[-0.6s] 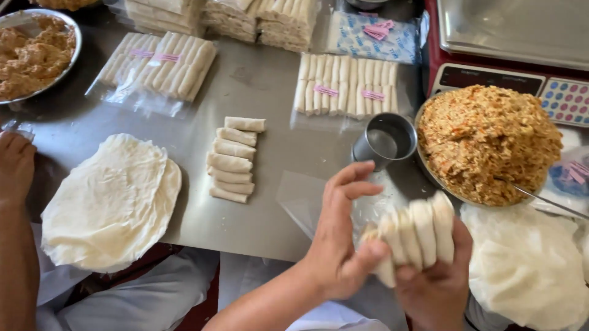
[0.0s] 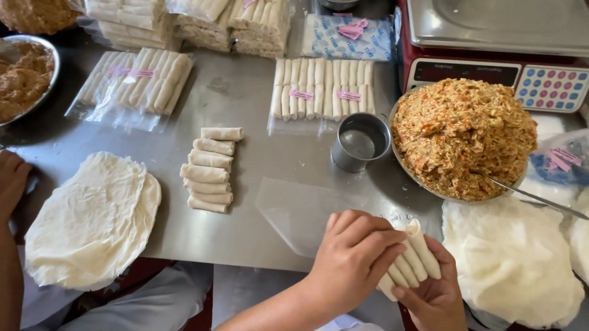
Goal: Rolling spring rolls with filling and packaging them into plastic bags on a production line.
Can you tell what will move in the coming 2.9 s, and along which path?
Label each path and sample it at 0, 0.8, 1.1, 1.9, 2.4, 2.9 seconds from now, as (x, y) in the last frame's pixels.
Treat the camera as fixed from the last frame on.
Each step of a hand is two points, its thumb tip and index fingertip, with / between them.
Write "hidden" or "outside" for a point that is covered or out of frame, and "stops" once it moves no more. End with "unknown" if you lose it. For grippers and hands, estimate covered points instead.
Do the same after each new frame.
bunch of spring rolls: (409, 261) (419, 250) (404, 241) (362, 256) (329, 225) (275, 217)
clear plastic bag: (308, 213) (305, 209) (303, 210) (297, 212) (294, 211) (266, 250)
left hand: (399, 242)/(398, 235) (350, 228)/(340, 233) (326, 244)/(339, 236) (336, 245)/(341, 232) (351, 270)/(358, 252) outside/(354, 306)
right hand: (398, 290)/(426, 239) (424, 285)/(441, 229) (406, 271)/(427, 216) (347, 281)/(360, 234) (346, 244)/(341, 210) (279, 242)/(289, 195)

